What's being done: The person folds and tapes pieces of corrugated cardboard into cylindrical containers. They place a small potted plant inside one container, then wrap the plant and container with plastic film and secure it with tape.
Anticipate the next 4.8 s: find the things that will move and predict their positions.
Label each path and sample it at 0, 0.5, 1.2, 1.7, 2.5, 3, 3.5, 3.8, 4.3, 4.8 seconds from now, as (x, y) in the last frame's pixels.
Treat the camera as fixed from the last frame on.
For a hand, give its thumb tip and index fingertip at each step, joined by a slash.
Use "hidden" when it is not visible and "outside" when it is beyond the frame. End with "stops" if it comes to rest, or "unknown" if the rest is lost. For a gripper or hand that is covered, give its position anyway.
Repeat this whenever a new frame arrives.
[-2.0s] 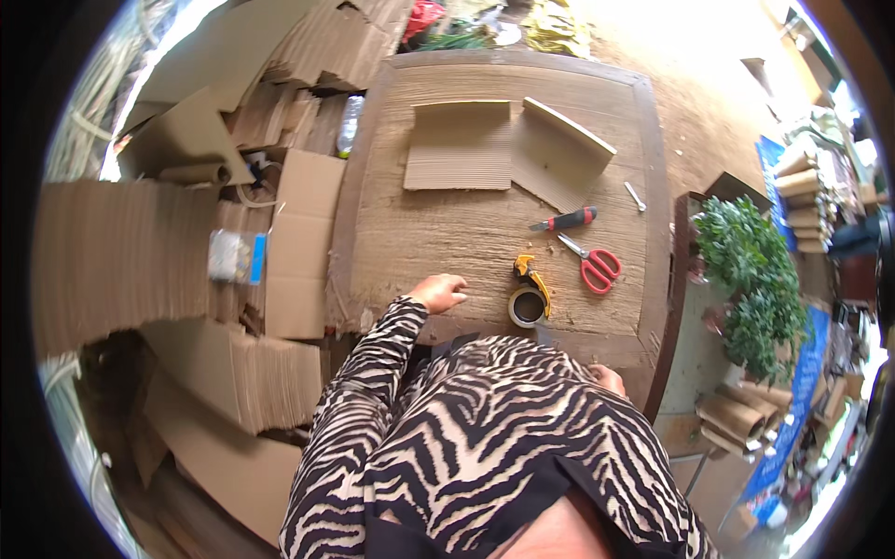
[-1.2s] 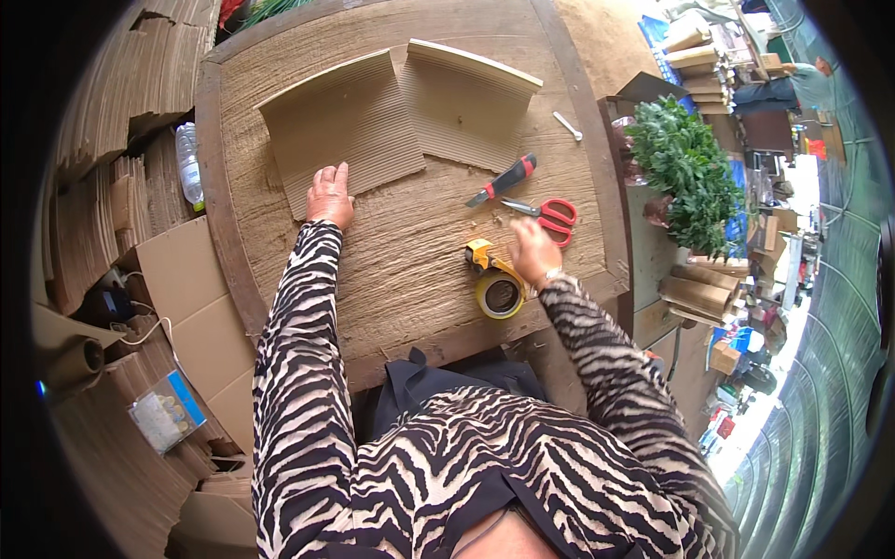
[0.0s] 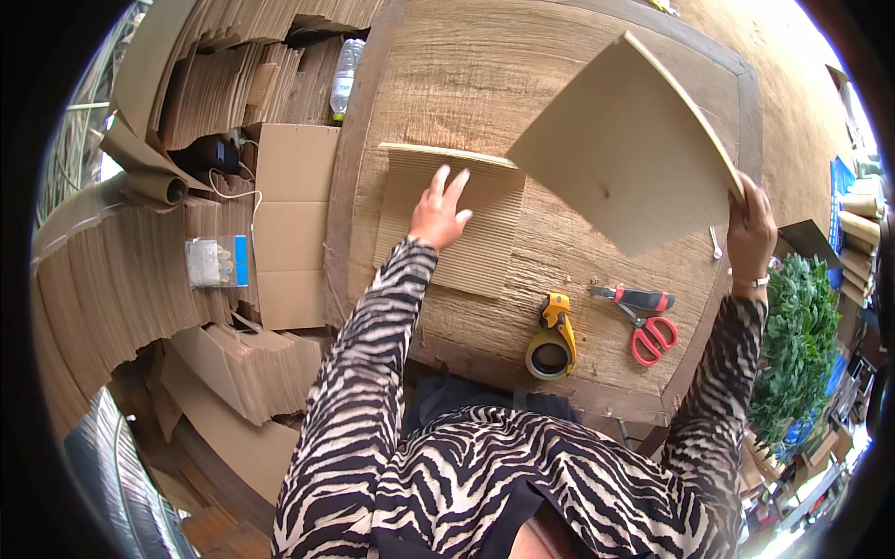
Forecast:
corrugated cardboard piece with folded edge: (454, 228) (449, 256) (468, 257) (474, 250) (446, 248) (435, 282) (445, 297) (477, 296) (425, 225) (379, 212)
corrugated cardboard piece with small dark spot: (625, 147) (519, 182) (484, 141) (476, 131) (463, 131) (456, 177) (438, 249) (405, 244) (437, 267) (432, 235)
left hand: (467, 214)/(463, 173) (442, 143)/(450, 145) (458, 212)/(447, 178) (454, 195)/(441, 164) (396, 243)/(387, 238) (386, 289)/(365, 285) (435, 305)/(425, 285) (384, 273)/(392, 265) (367, 294)/(399, 275) (397, 240)/(404, 232)
right hand: (735, 194)/(738, 173) (596, 142)/(590, 132) (523, 92)/(525, 82) (519, 81)/(505, 57) (475, 203)/(470, 164) (499, 160)/(499, 107) (490, 237)/(482, 221) (483, 234)/(472, 210) (514, 257)/(493, 235) (502, 242)/(488, 195)

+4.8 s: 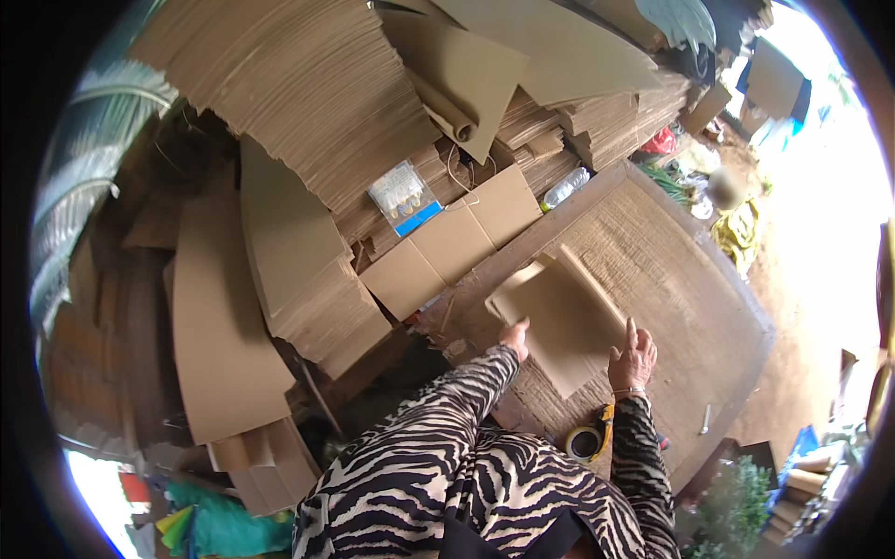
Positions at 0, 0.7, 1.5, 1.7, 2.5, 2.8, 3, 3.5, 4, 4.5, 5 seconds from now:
corrugated cardboard piece with folded edge: (524, 284) (628, 280) stops
corrugated cardboard piece with small dark spot: (566, 321) (576, 270) stops
long corrugated cardboard sheets: (284, 231) (284, 231) (270, 241) (264, 242) (226, 240) (242, 238) (267, 224) (279, 236) (272, 225) (266, 215) (259, 212)
left hand: (527, 310)/(526, 309) (318, 321)/(306, 311) (282, 303)/(276, 299) (277, 309)/(272, 300) (266, 310)/(246, 292) (272, 339)/(262, 316) (275, 333)/(257, 313) (274, 330)/(258, 313) (268, 327)/(254, 311) (263, 328)/(250, 312) (257, 326)/(244, 310)
right hand: (614, 349)/(632, 318) (509, 384)/(507, 359) (360, 234)/(365, 226) (359, 245)/(367, 236) (299, 274)/(292, 263) (304, 303)/(301, 297) (302, 313)/(301, 300) (302, 296)/(304, 290) (310, 295)/(310, 290) (299, 286)/(298, 279) (291, 274)/(290, 267)

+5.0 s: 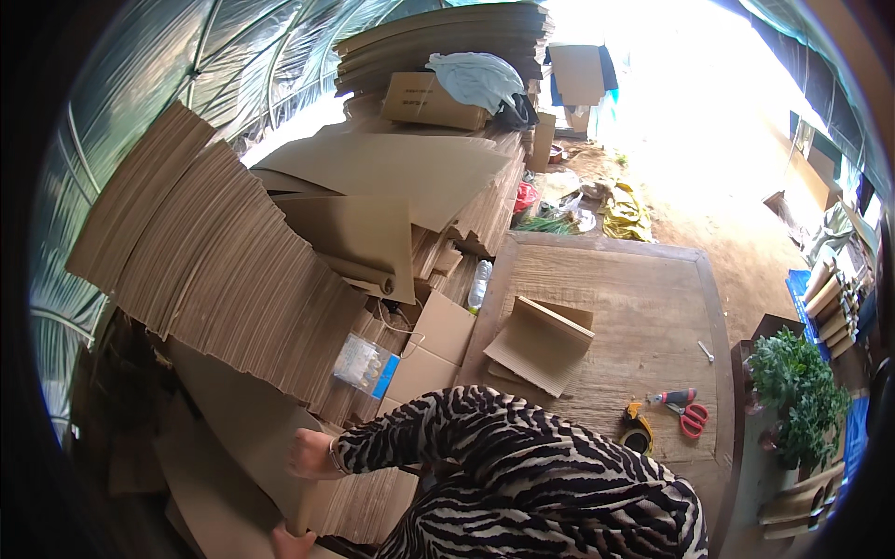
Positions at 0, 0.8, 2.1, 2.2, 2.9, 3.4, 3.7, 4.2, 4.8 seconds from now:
long corrugated cardboard sheets: (252, 426) (259, 443) (276, 443) (277, 441) (268, 436) stops
left hand: (304, 530)/(283, 520) (307, 513)/(290, 505) (308, 465)/(308, 473) (310, 466)/(309, 473) (295, 457)/(296, 463) (274, 437)/(277, 447) (260, 422)/(268, 436) (299, 459)/(288, 454) (277, 446)/(277, 451)
right hand: (313, 470)/(308, 464) (332, 459)/(327, 457) (325, 467)/(322, 456) (324, 466)/(322, 456) (296, 441)/(291, 436) (276, 427)/(273, 420) (288, 446)/(275, 429) (314, 461)/(300, 444) (279, 428)/(282, 425)

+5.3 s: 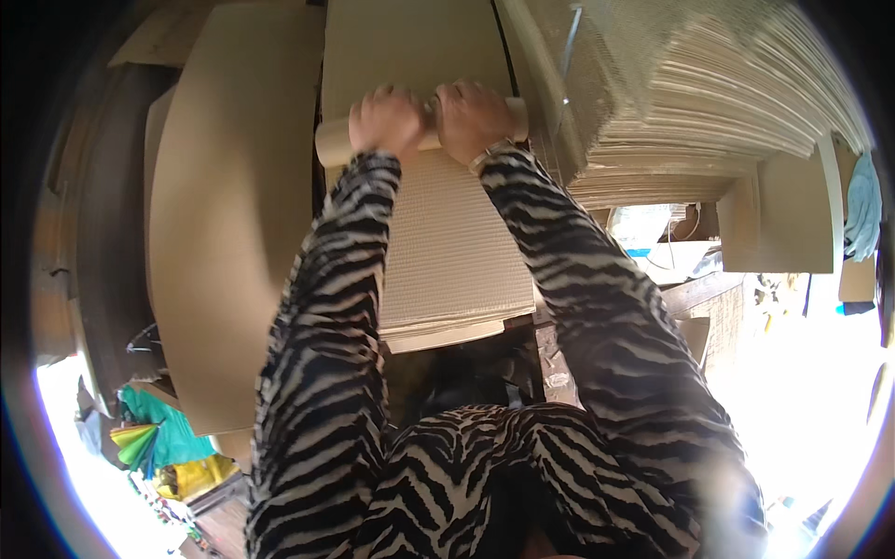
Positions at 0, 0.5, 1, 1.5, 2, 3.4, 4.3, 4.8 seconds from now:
long corrugated cardboard sheets: (422, 98) (425, 74) (413, 124) (414, 86) (407, 70) (427, 141) (392, 76) (403, 178)
left hand: (415, 98)/(403, 103) (425, 120)/(413, 108) (405, 171)/(389, 170) (399, 97)/(386, 105) (401, 68)/(394, 85) (418, 198)/(389, 168) (352, 90)/(350, 85) (359, 197)/(347, 181)
right hand: (437, 109)/(443, 90) (443, 157)/(448, 109) (434, 187)/(447, 171) (426, 98)/(440, 98) (439, 119)/(436, 76) (459, 214)/(462, 170) (408, 124)/(407, 88) (413, 218)/(415, 198)

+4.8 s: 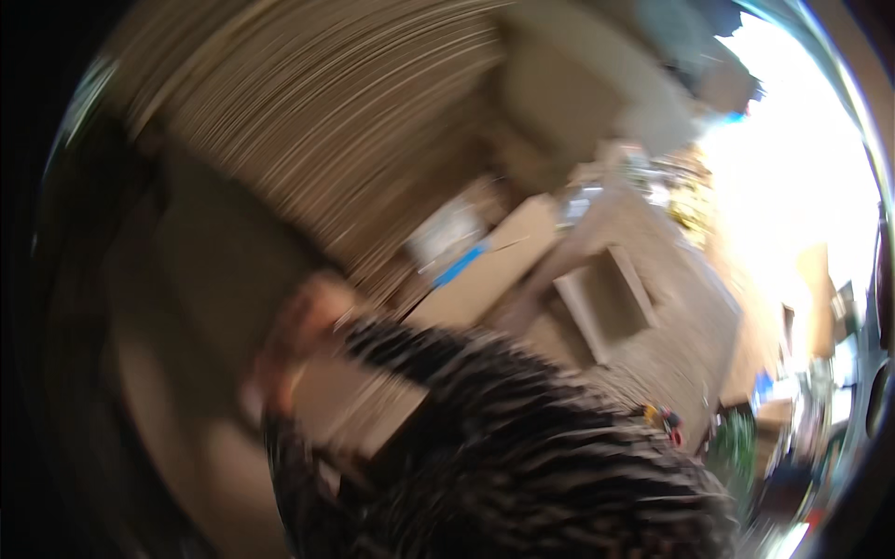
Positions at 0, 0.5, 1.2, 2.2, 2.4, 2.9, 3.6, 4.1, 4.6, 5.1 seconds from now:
long corrugated cardboard sheets: (273, 328) (250, 300) (267, 305) (247, 254) (244, 250) (285, 324) (248, 282) (252, 277) (256, 297) (244, 262)
left hand: (260, 357)/(248, 350) (234, 295)/(238, 309) (274, 328)/(257, 315) (223, 241)/(227, 255) (226, 237)/(228, 253) (294, 360)/(269, 343) (214, 279)/(219, 294) (221, 278)/(222, 291) (230, 293)/(228, 311) (229, 247)/(224, 253)
right hand: (286, 351)/(280, 338) (262, 298)/(252, 274) (318, 318)/(284, 287) (270, 274)/(240, 245) (266, 258)/(242, 238) (315, 338)/(288, 314) (260, 297)/(231, 263) (280, 299)/(242, 262) (270, 311)/(249, 269) (272, 269)/(240, 230)

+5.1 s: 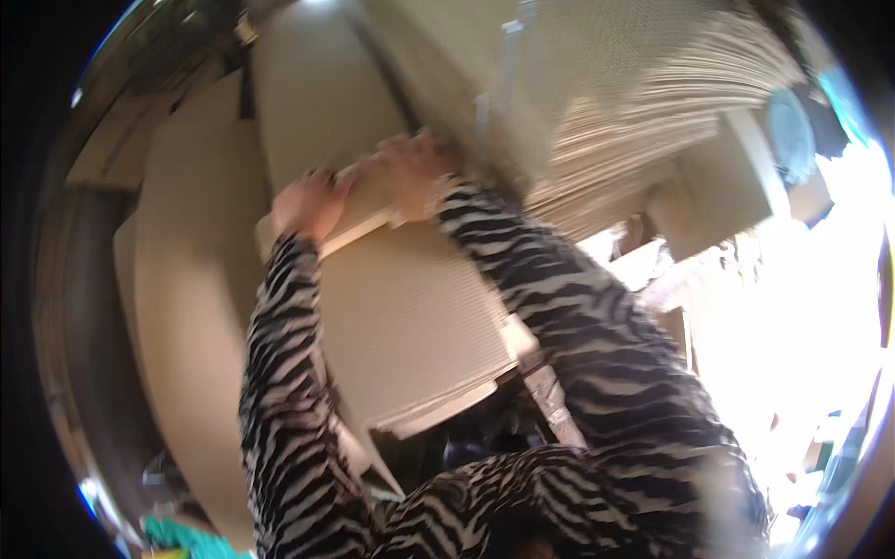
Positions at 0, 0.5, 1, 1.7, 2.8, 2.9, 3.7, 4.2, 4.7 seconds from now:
long corrugated cardboard sheets: (357, 203) (354, 215) (532, 401) (603, 439) (603, 448) (598, 446) (643, 415) (714, 404) (711, 409)
left hand: (348, 179)/(331, 181) (345, 246)/(333, 187) (489, 407)/(498, 380) (637, 451)/(606, 420) (630, 464)/(633, 435) (628, 458)/(630, 430) (638, 398)/(631, 402) (680, 410)/(681, 411) (657, 443)/(655, 445)
right hand: (388, 222)/(363, 164) (405, 294)/(401, 240) (548, 393)/(610, 331) (619, 418)/(600, 416) (602, 423)/(596, 415) (600, 419)/(594, 411) (661, 400)/(665, 374) (690, 446)/(693, 432) (652, 448)/(673, 423)

